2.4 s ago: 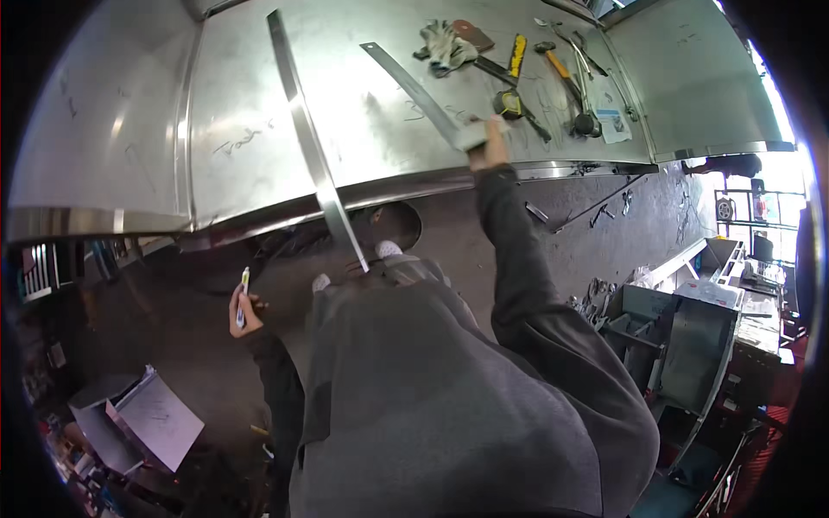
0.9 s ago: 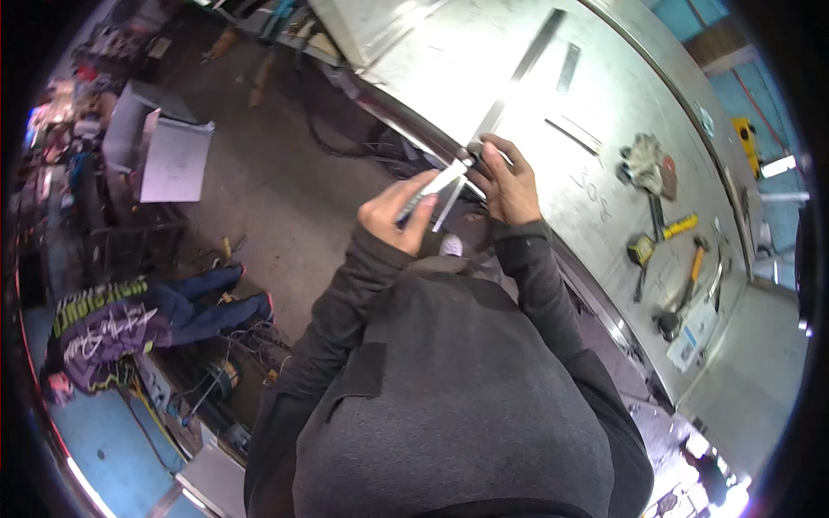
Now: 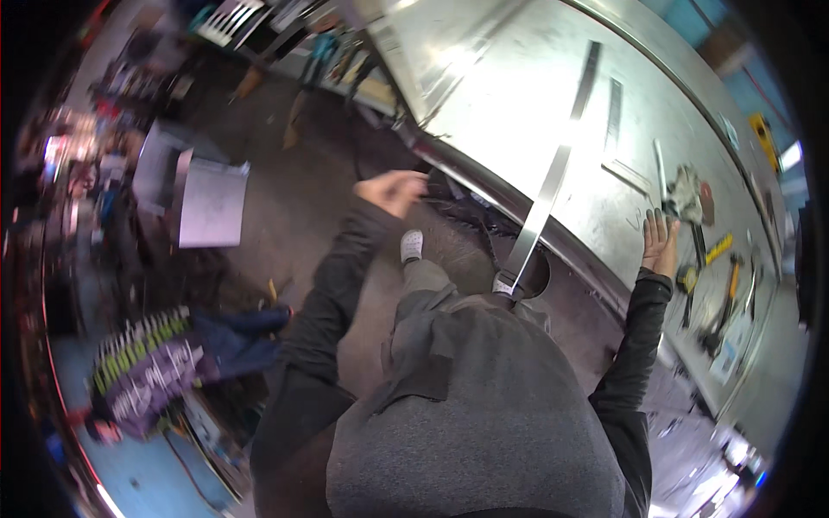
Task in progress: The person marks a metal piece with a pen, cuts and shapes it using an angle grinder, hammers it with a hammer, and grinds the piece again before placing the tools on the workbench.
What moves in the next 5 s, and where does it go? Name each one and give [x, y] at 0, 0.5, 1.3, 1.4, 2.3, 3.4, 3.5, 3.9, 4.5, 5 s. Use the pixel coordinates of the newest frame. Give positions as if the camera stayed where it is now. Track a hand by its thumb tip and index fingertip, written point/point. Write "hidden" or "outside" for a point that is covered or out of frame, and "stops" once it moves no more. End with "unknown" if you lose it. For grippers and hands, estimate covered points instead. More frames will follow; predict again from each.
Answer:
long stainless steel strip: [560, 162] [560, 162] [560, 162] [560, 162] [554, 189] [540, 174] [541, 171] [548, 183] [561, 170] [438, 166]
teal angle grinder: hidden hidden [305, 107] [311, 128] [407, 224] [420, 239] [417, 235] [391, 213] [417, 301] [439, 290]
left hand: [415, 182]/[421, 174] [349, 60]/[347, 57] [278, 108]/[323, 96] [274, 127]/[333, 114] [397, 270]/[424, 235] [400, 249]/[432, 225] [398, 248]/[429, 223] [392, 242]/[392, 203] [443, 313]/[406, 301] [464, 300]/[425, 294]
right hand: [675, 223]/[664, 214] [546, 374]/[552, 370] [355, 223]/[391, 187] [316, 228]/[352, 181] [496, 289]/[515, 275] [531, 181]/[513, 193] [531, 181]/[514, 195] [526, 239]/[517, 212] [473, 222]/[465, 197] [446, 180]/[440, 166]

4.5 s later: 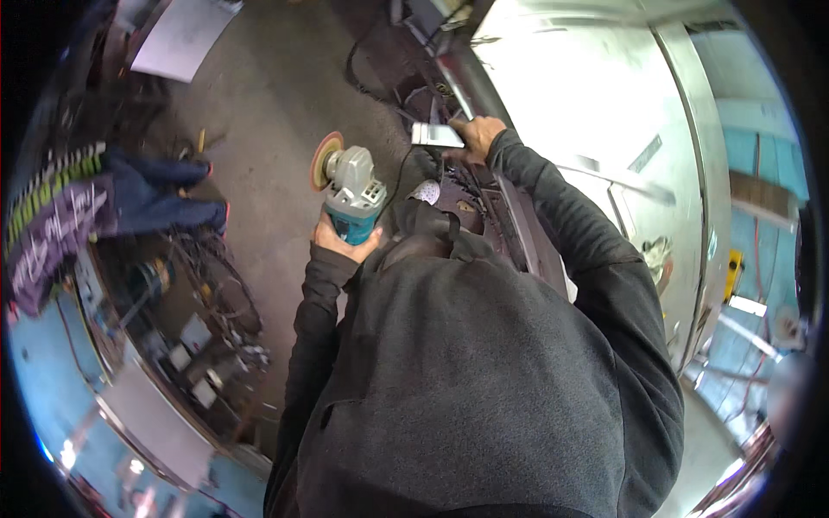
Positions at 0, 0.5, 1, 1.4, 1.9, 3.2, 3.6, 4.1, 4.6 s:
long stainless steel strip: [557, 158] [440, 84] [564, 199] [547, 188] [548, 187] [543, 166] stops
teal angle grinder: [352, 203] [383, 202] [417, 155] [407, 149] [406, 143] [415, 97] [408, 103] stops
left hand: [375, 228]/[340, 198] [405, 225]/[365, 200] [432, 185]/[398, 160] [420, 182]/[387, 152] [419, 177]/[386, 146] [431, 125]/[404, 95] [422, 130]/[395, 105] [416, 144]/[391, 119] [412, 139]/[388, 111]
right hand: [448, 152]/[454, 125] [446, 98]/[446, 83] [442, 102]/[449, 95] [438, 102]/[440, 90] [435, 102]/[440, 94] [442, 81]/[446, 79] stops

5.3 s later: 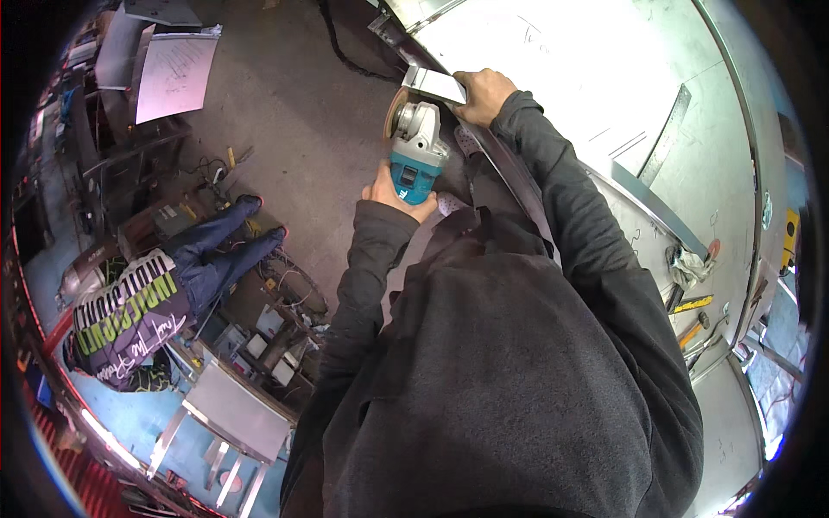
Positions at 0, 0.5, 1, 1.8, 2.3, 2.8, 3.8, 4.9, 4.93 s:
teal angle grinder: [416, 161] [421, 153] [423, 151] [427, 145] [428, 145] [422, 148] [422, 136] [421, 116] [424, 112]
left hand: [430, 196]/[394, 161] [434, 191]/[398, 154] [437, 185]/[406, 156] [445, 178]/[411, 151] [443, 181]/[411, 156] [435, 188]/[399, 155] [437, 177]/[405, 149] [437, 159]/[405, 131] [438, 155]/[405, 127]

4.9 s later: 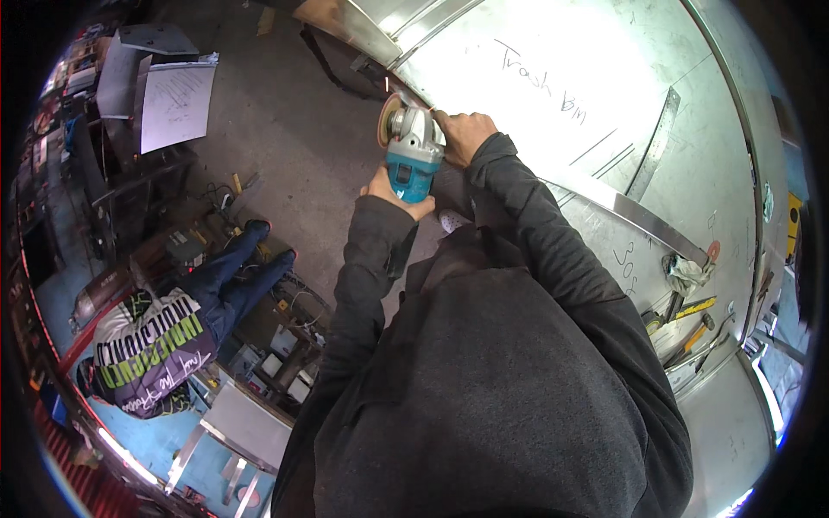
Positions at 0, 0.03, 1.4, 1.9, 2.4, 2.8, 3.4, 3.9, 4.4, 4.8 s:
long stainless steel strip: [576, 183] [577, 181] [598, 195] [583, 196] [488, 157] [571, 175] stops
teal angle grinder: [412, 158] [414, 154] [390, 200] [389, 182] [412, 172] [400, 171] [399, 175] [399, 175] [404, 178] [406, 175]
left hand: [430, 199]/[398, 172] [431, 195]/[398, 169] [387, 240]/[376, 194] [367, 206]/[382, 166] [379, 197]/[403, 150] [369, 195]/[394, 148] [369, 200]/[387, 155] [370, 198]/[389, 151] [379, 200]/[399, 160] [380, 199]/[401, 160]
right hand: [450, 145]/[445, 118] [450, 144]/[445, 118] [498, 156]/[502, 144] [496, 172]/[506, 162] [500, 165]/[510, 158] [502, 170]/[506, 153] [498, 168]/[505, 156] [496, 164]/[506, 157] [488, 164]/[505, 159] [483, 160]/[504, 156]

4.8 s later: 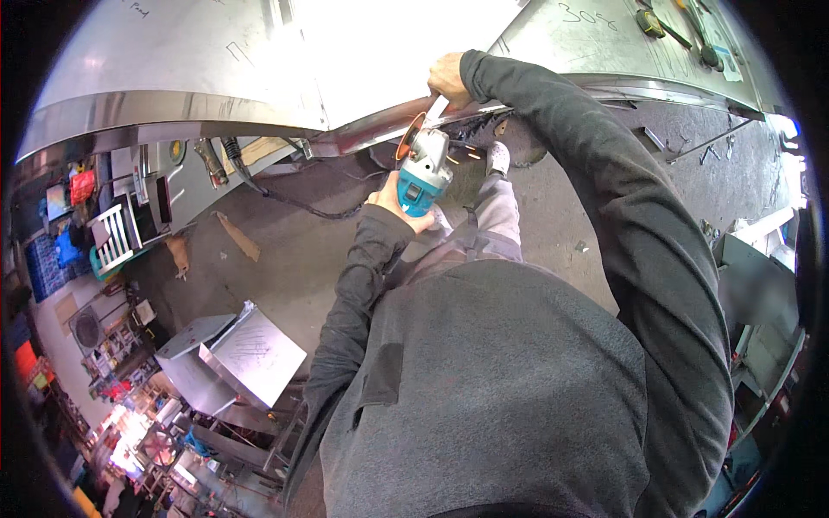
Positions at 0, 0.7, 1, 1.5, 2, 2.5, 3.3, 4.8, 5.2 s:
long stainless steel strip: [484, 39] [481, 5] outside outside outside outside [475, 38] [479, 35] [465, 48]
teal angle grinder: [421, 179] [370, 225] [361, 214] [322, 210] [366, 201] [370, 220] [325, 236] [419, 184] [427, 197]
left hand: [430, 213]/[406, 177] [394, 260]/[358, 215] [387, 262]/[345, 195] [356, 248]/[326, 205] [401, 245]/[348, 184] [388, 265]/[353, 202] [367, 245]/[334, 231] [459, 190]/[416, 206] [467, 201]/[422, 217]
right hand: [441, 110]/[446, 91] [404, 85]/[404, 70] [384, 92]/[401, 76] [377, 89]/[396, 70] [374, 71]/[359, 54] [388, 78]/[382, 60] [404, 115]/[382, 108] [390, 143]/[374, 136] [379, 131]/[360, 121]

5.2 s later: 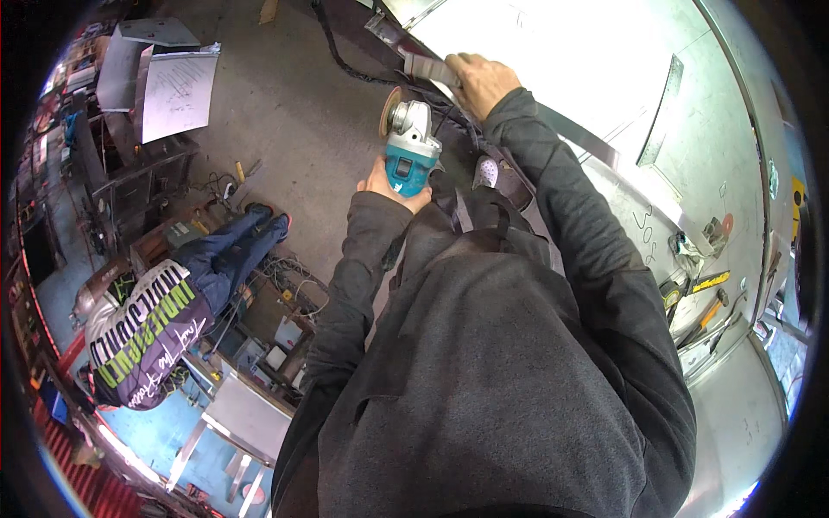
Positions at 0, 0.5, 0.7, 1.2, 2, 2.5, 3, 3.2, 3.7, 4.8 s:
long stainless steel strip: [576, 133] [585, 155] [602, 192] [610, 221] [613, 228] [600, 214] [598, 201] [613, 213] [613, 216] [620, 486]
teal angle grinder: [409, 154] [423, 151] [449, 182] [471, 205] [480, 208] [452, 190] [403, 203] [349, 256] [302, 221] [467, 175]
left hand: [426, 193]/[388, 158] [439, 193]/[401, 161] [462, 222]/[422, 185] [481, 247]/[443, 206] [491, 249]/[457, 208] [465, 231]/[431, 188] [431, 244]/[402, 201] [330, 271]/[364, 240] [257, 243]/[330, 205] [449, 148]/[475, 176]
right hand: [451, 79]/[451, 57] [455, 98]/[464, 76] [478, 126]/[489, 105] [507, 159]/[515, 143] [506, 173]/[521, 156] [479, 157]/[490, 136] [453, 134]/[467, 115] [463, 139]/[480, 117] [498, 156]/[516, 135] [615, 517]/[628, 499]

